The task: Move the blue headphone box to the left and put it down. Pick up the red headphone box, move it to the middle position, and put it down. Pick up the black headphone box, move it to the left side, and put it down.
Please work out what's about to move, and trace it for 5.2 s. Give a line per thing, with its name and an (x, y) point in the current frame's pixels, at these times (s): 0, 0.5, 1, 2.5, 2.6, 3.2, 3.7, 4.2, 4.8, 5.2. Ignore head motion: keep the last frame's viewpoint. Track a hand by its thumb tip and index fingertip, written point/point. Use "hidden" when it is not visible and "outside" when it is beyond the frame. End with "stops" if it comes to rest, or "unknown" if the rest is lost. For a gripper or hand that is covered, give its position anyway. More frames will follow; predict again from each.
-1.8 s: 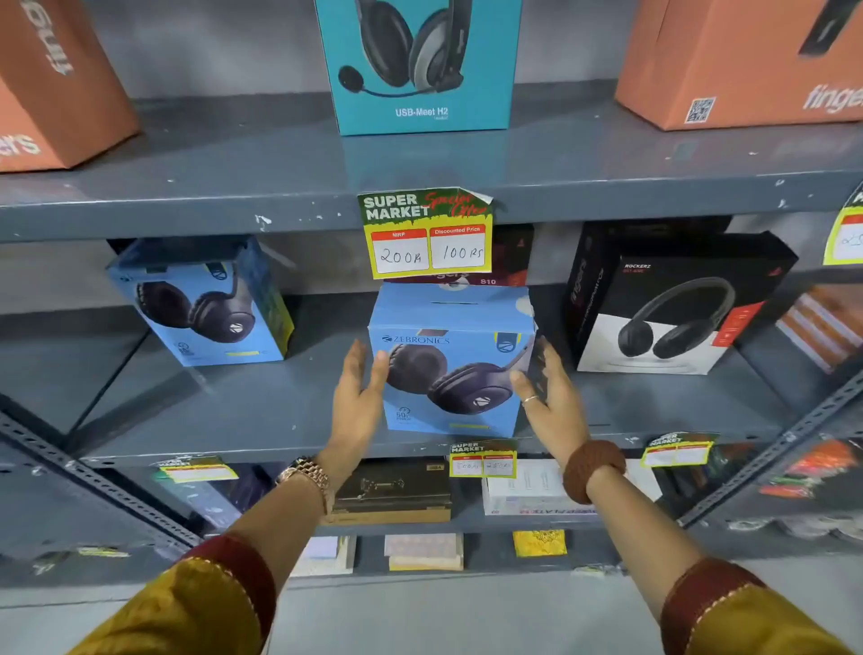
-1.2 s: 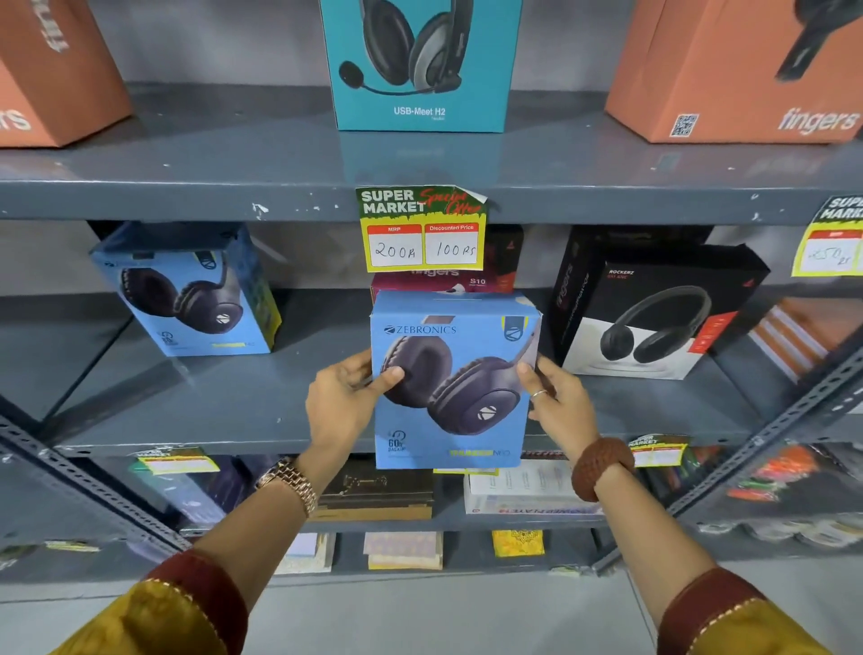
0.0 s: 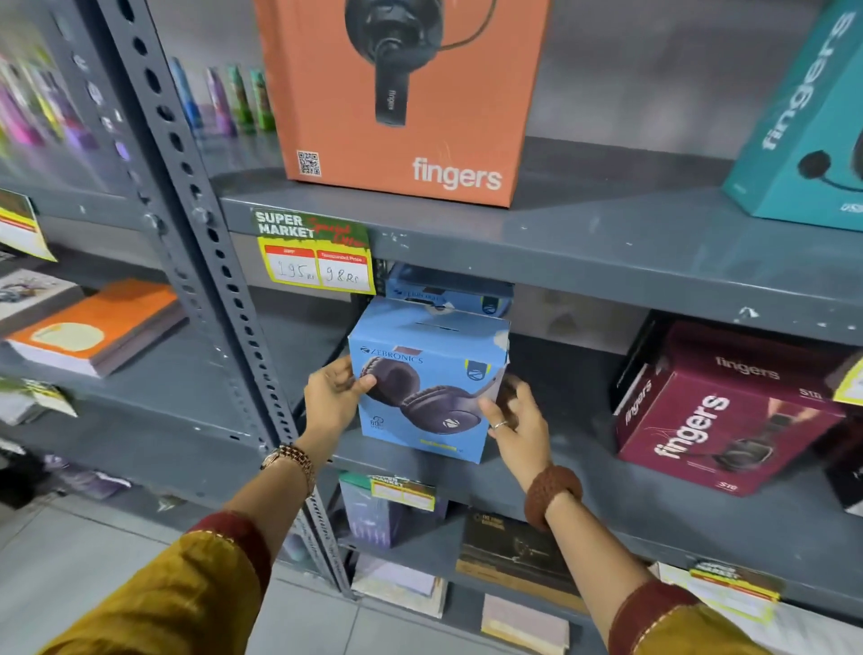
dark red Fingers headphone box: (728, 409) (728, 409) (728, 409) (699, 536) (659, 506) (578, 416) (562, 416) stops
black and white headphone box: (850, 473) (850, 473) (850, 473) (850, 473) (850, 473) (850, 473) (850, 473) (850, 473) (846, 439) outside
left hand: (370, 381)/(368, 360) (347, 402)/(344, 394) (544, 467)/(541, 456) (620, 512)/(620, 474) (585, 505)/(591, 467) (533, 468)/(524, 418) (566, 532)/(544, 496) (825, 558)/(800, 522) outside outside
right hand: (484, 402)/(498, 375) (543, 453)/(553, 428) (766, 514)/(766, 495) (816, 524)/(794, 505) (770, 504)/(753, 481) (655, 438)/(652, 404) (742, 546)/(731, 503) outside outside outside

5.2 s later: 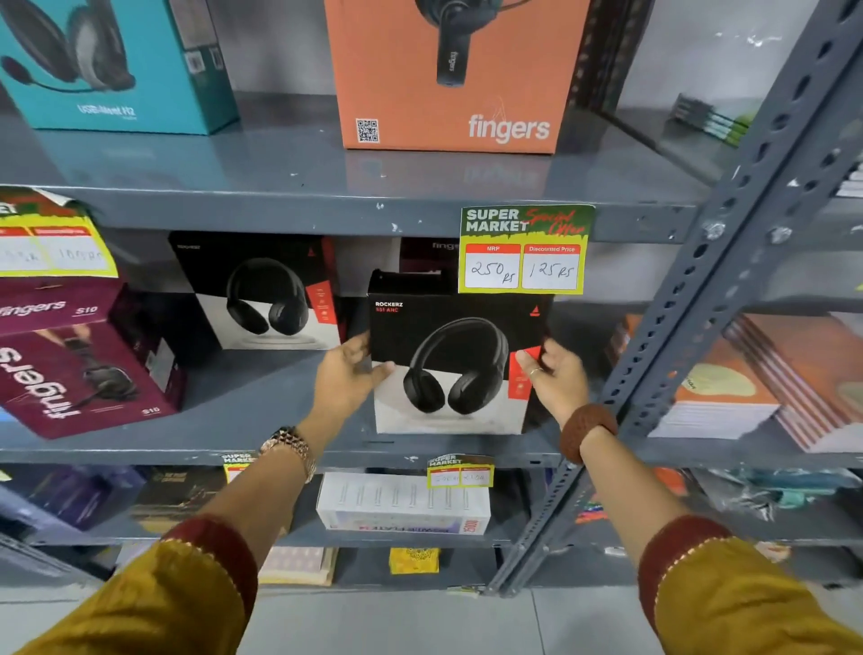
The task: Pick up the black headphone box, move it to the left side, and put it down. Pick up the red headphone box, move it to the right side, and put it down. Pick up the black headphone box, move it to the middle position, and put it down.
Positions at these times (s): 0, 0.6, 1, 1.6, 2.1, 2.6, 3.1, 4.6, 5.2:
dark red Fingers headphone box: (78, 358) (78, 358) (78, 358) (78, 358) (78, 358) (49, 375) (123, 470) (448, 351) (478, 352)
black and white headphone box: (456, 358) (347, 402) (265, 350) (246, 344) (231, 343) stops
left hand: (395, 368)/(380, 335) (265, 409)/(251, 379) (170, 389)/(164, 332) (131, 378)/(133, 343) outside outside outside (377, 334)/(389, 327) (195, 370)/(208, 350)
right hand: (515, 356)/(531, 344) (413, 386)/(427, 374) (318, 350)/(335, 344) (280, 326)/(308, 284) (68, 374)/(92, 322) (45, 395)/(52, 348) (165, 500)/(163, 435) (510, 380)/(523, 337) (427, 373)/(464, 305)

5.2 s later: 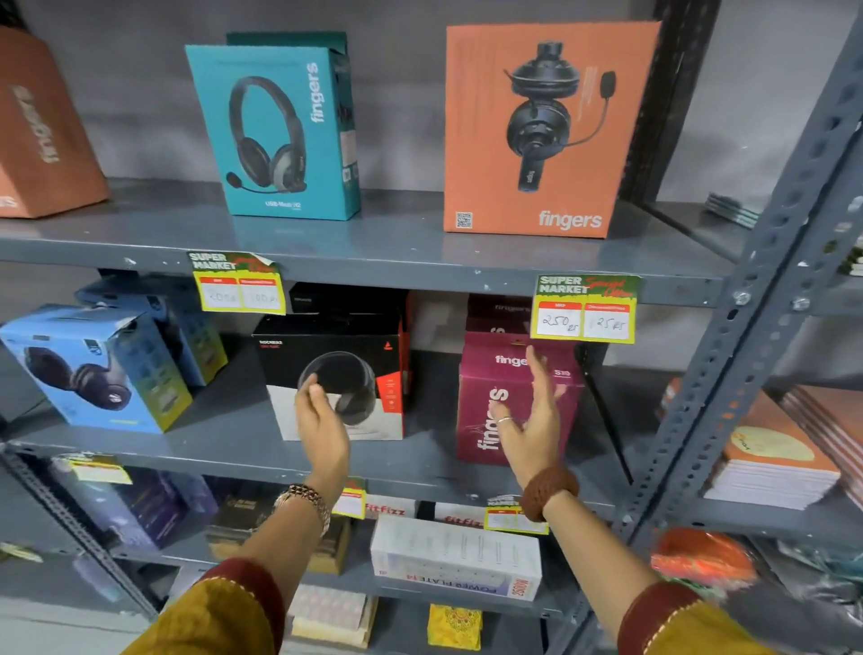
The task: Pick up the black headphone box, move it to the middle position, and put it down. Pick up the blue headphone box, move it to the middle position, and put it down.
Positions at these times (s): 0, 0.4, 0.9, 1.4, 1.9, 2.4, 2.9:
light blue Zebronics headphone box: (97, 369) (97, 369) (97, 369) (97, 369) (97, 369) (119, 368) (124, 367)
black and white headphone box: (333, 378) (333, 378) (321, 379) (334, 385) (350, 385) stops
left hand: (313, 389)/(319, 376) (221, 349)/(244, 357) (221, 343)/(256, 349) (216, 351)/(245, 360) (25, 386)/(68, 405) outside/(20, 342) outside/(10, 339)
right hand: (495, 405)/(528, 350) (371, 383)/(405, 345) (356, 395)/(394, 359) (367, 408)/(402, 378) (223, 439)/(254, 421) (71, 389)/(126, 347) (82, 400)/(129, 352)

